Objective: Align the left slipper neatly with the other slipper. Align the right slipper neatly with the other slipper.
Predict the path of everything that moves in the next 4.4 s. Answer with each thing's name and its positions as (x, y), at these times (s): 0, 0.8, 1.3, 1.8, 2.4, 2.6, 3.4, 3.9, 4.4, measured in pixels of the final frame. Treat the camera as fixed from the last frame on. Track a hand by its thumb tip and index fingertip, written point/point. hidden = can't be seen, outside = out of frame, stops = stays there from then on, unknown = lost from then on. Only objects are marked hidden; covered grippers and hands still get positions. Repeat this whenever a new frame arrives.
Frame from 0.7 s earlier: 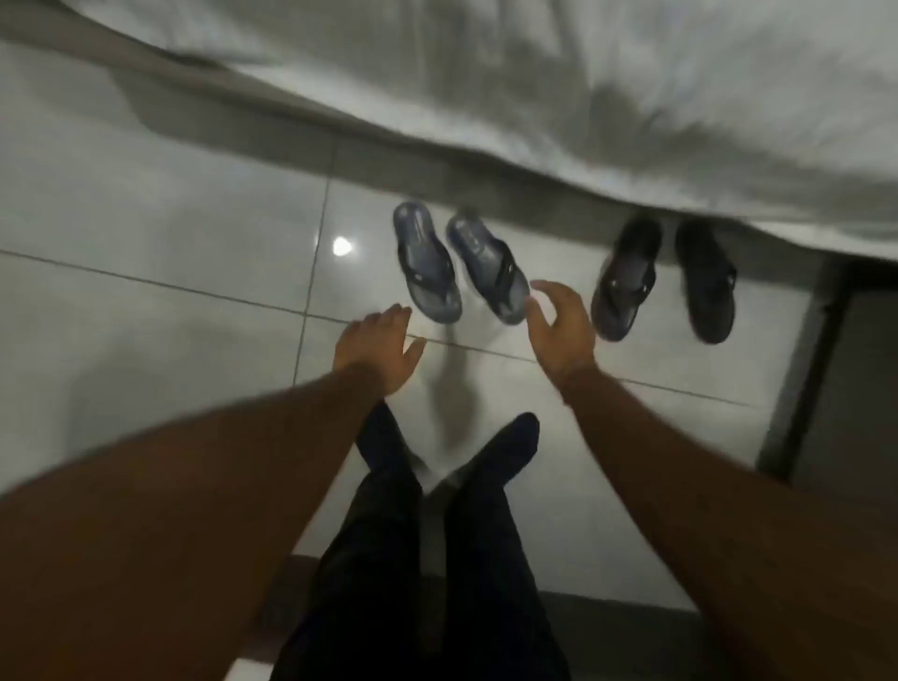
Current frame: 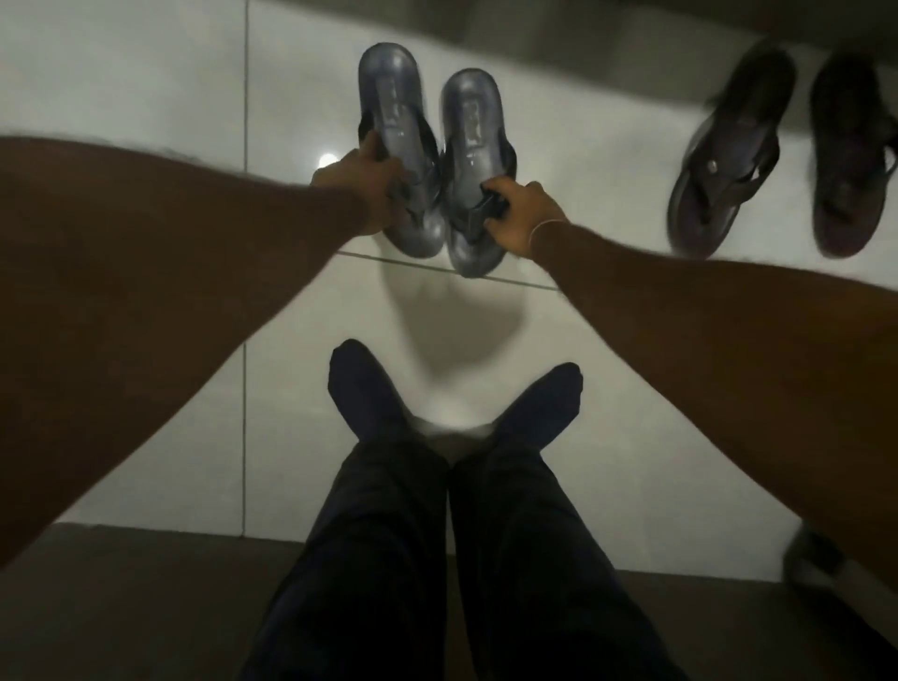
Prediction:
blue-gray flip-flop: (476, 171) (458, 164) (466, 157) stops
dark brown flip-flop: (728, 154) (728, 154) (728, 154) (728, 154) (728, 154) (728, 154) (737, 158) (747, 209) (746, 214)
dark brown flip-flop: (850, 154) (850, 154) (850, 154) (850, 154) (850, 154) (850, 154) (836, 165) (821, 217) (810, 230)
left hand: (405, 210)/(409, 177) (384, 234)/(385, 185) (399, 288)/(393, 194) (531, 337)/(536, 223) (833, 319)/(821, 203) (848, 331)/(835, 243) (779, 201)/(752, 180) (777, 260)/(736, 245) (772, 266)/(742, 250)
right hand: (484, 224)/(487, 187) (465, 209)/(471, 180) (501, 234)/(523, 173) (698, 280)/(748, 203) outside outside (857, 219)/(855, 194) (812, 267)/(814, 256) (806, 279)/(809, 268)

